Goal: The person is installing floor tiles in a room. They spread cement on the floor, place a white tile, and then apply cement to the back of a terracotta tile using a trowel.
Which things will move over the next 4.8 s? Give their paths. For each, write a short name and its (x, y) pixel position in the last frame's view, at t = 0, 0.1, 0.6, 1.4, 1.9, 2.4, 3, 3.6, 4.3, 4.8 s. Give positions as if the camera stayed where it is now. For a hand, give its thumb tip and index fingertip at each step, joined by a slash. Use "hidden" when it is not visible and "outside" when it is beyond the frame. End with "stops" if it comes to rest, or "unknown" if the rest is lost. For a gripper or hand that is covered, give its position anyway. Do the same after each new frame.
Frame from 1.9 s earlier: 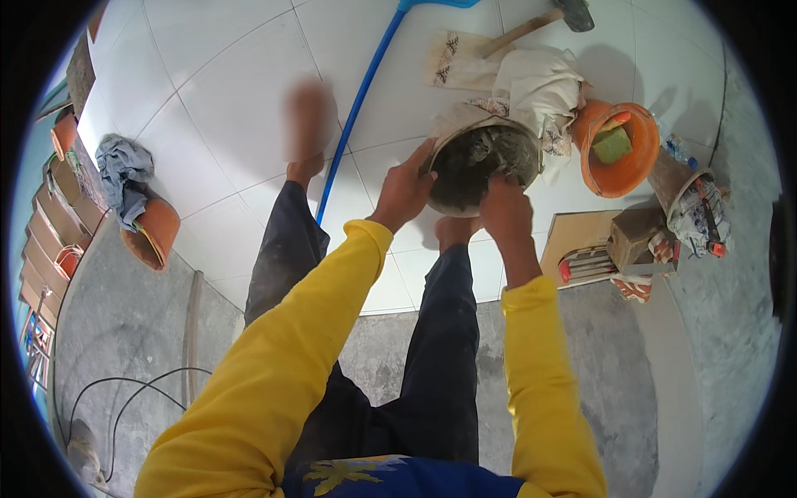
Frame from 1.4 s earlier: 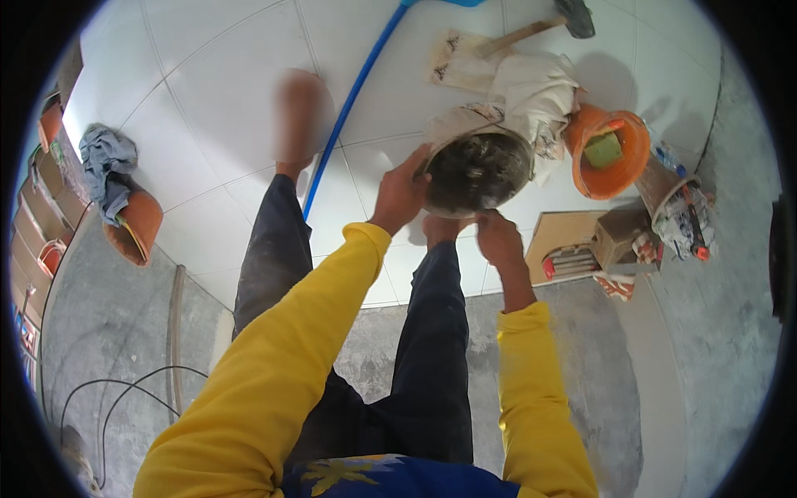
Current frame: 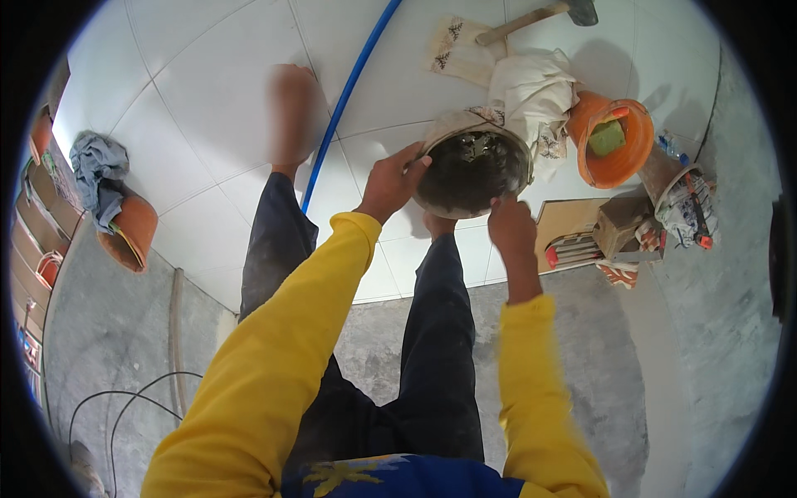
wooden-handled trowel: (503, 182) (490, 183) (436, 182) (481, 191) (489, 182) (473, 190) (472, 207) (460, 196) (474, 188) (469, 193)
right hand: (488, 200)/(499, 202) (483, 196)/(492, 201) (451, 174)/(441, 186) (465, 214)/(473, 203) (472, 205)/(479, 202) (467, 201)/(469, 210) (479, 207)/(464, 212) (450, 216)/(457, 216) (458, 212)/(469, 204) (467, 216)/(475, 212)

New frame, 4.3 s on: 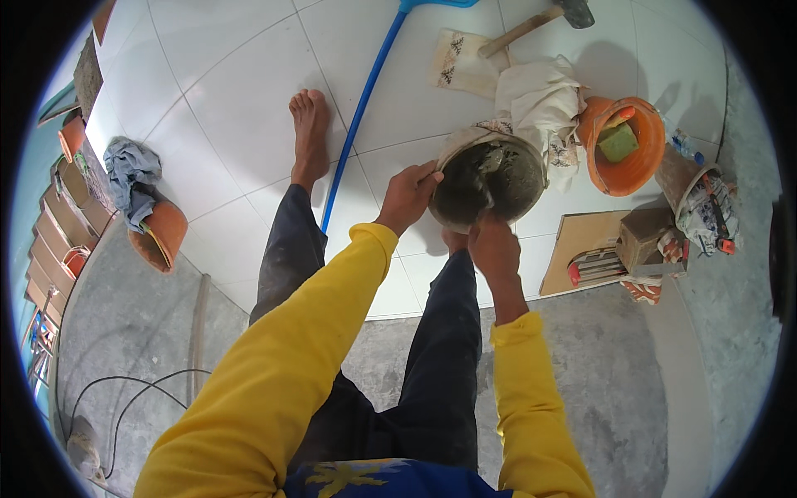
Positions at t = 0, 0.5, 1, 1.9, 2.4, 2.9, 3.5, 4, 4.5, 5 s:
cement-stained mortar bucket: (487, 178) (488, 178) (481, 176) (489, 176) (364, 93) (118, 50) hidden outside outside outside
wooden-handled trowel: (487, 199) (482, 204) (467, 189) (501, 192) (411, 128) outside outside outside outside outside
left hand: (441, 174)/(440, 163) (443, 174)/(439, 164) (438, 171)/(437, 160) (445, 178)/(434, 163) (320, 146)/(314, 135) (119, 113)/(122, 101) (149, 20)/(148, 12) outside outside (148, 15)/(171, 7)
right hand: (471, 223)/(483, 215) (480, 227)/(489, 224) (473, 190)/(469, 207) (487, 223)/(495, 215) (418, 168)/(421, 137) (160, 38)/(185, 19) (166, 6)/(189, 5) outside outside outside

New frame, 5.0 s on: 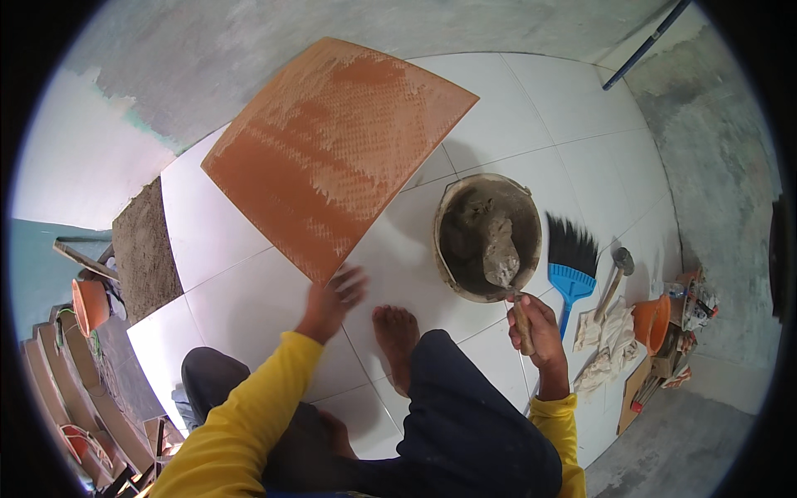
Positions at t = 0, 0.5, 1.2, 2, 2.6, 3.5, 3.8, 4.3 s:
wooden-handled trowel: (506, 279) (514, 280) (452, 153) (408, 133) (365, 184) (300, 175) (373, 62) (401, 29)
terracotta-backed square tile: (336, 147) (338, 149) (335, 187) (375, 183) (352, 164) (347, 158) (357, 155) (358, 151)
left hand: (330, 261)/(349, 262) (275, 210)/(273, 196) (295, 258)/(294, 233) (307, 251)/(310, 229) (283, 232)/(286, 216) (293, 230)/(281, 215) (301, 231)/(289, 214) (301, 236)/(289, 221)
right hand: (527, 296)/(510, 303) (535, 298)/(517, 303) (479, 216)/(475, 193) (429, 147)/(438, 151) (399, 183)/(411, 170) (330, 176)/(332, 155) (400, 72)/(401, 54) (419, 41)/(426, 34)

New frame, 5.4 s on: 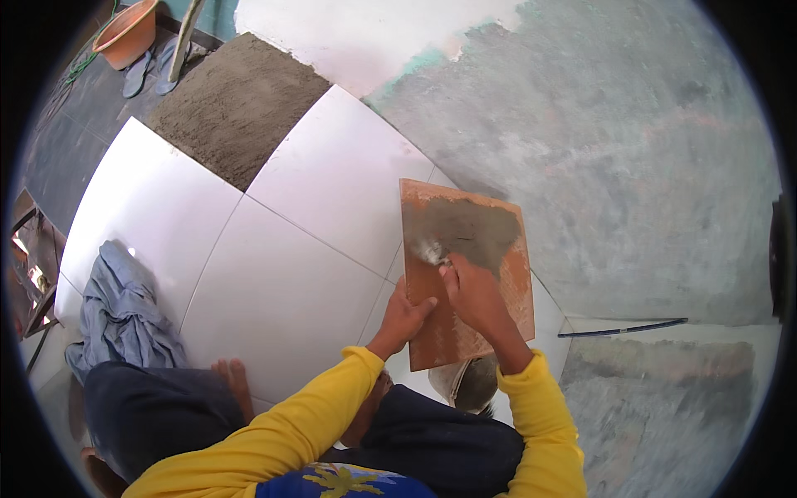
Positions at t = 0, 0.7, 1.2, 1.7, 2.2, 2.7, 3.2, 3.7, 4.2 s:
wooden-handled trowel: (432, 254) (523, 225) (538, 232) (463, 232) (454, 211) (522, 237) (432, 228) (454, 264) (517, 234)
right hand: (453, 271)/(461, 262) (542, 238)/(541, 246) (553, 248)/(549, 252) (484, 246)/(485, 245) (474, 222)/(479, 225) (530, 250)/(530, 252) (453, 241)/(457, 235) (464, 287)/(468, 274) (523, 250)/(528, 247)

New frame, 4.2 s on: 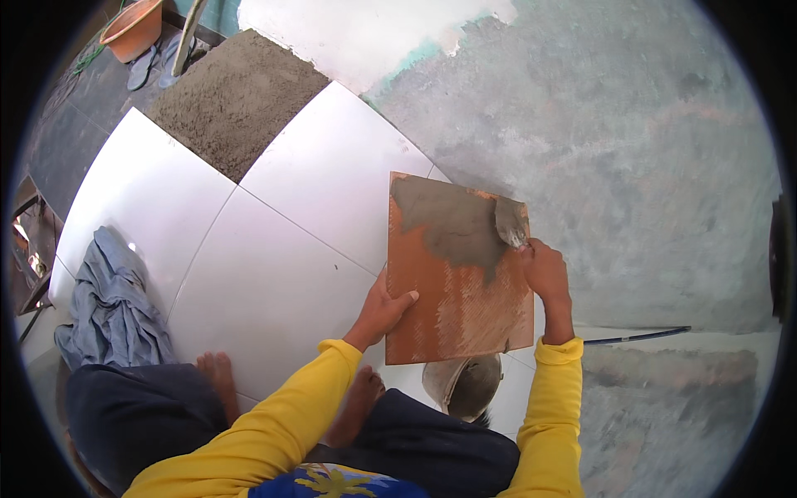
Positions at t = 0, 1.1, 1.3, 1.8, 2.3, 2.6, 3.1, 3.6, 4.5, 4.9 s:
wooden-handled trowel: (513, 232) (521, 256) (542, 243) (541, 241) (528, 255) (501, 293) (480, 404) (447, 392) (535, 380) (538, 256)
left hand: (416, 294)/(406, 267) (414, 292)/(405, 267) (412, 292)/(401, 267) (410, 290)/(401, 265) (413, 290)/(405, 266) (416, 286)/(407, 263) (421, 266)/(418, 249) (414, 263)/(409, 246) (416, 265)/(406, 250) (404, 265)/(393, 248)
right hand: (519, 248)/(524, 245) (526, 279)/(535, 272) (548, 262)/(549, 262) (552, 258)/(552, 259) (534, 274)/(531, 277) (519, 321)/(521, 316) (486, 417)/(492, 419) (446, 405)/(450, 413) (535, 403)/(530, 402) (527, 282)/(534, 275)

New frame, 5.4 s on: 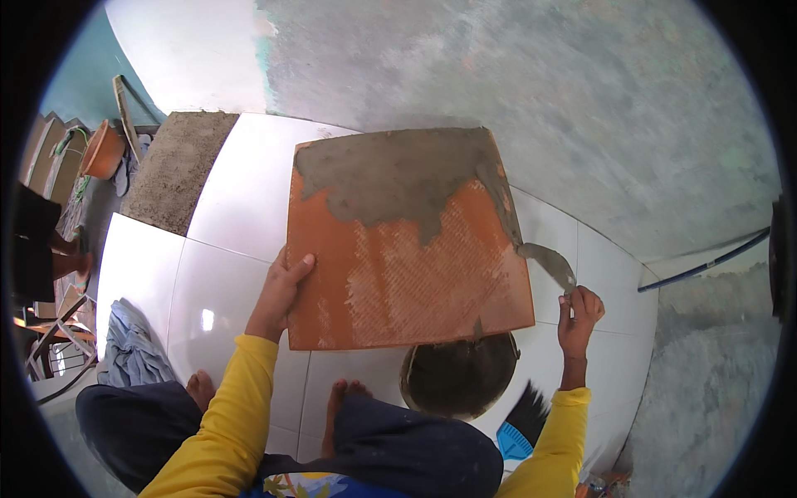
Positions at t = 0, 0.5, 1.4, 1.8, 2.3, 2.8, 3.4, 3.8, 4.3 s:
wooden-handled trowel: (560, 274) (556, 285) (483, 304) (507, 236) (360, 246) (352, 236) (370, 246) stops
terracotta-backed square tile: (403, 237) (406, 236) (388, 235) (387, 231) (378, 228) (368, 222) (359, 224) (366, 224) (367, 221)
left hand: (314, 256)/(313, 240) (316, 255)/(319, 238) (327, 253)/(331, 236) (328, 255)/(333, 239) (328, 270)/(335, 237) (332, 288)/(338, 243) (301, 257)/(335, 236) (278, 248)/(338, 233) (280, 249)/(339, 231)
right hand: (563, 299)/(570, 289) (582, 291)/(589, 310) (507, 312)/(508, 332) (515, 235)/(514, 263) (379, 244)/(394, 276) (366, 225)/(392, 239) (391, 260)/(417, 261) (389, 275)/(413, 269) (386, 264)/(409, 272)

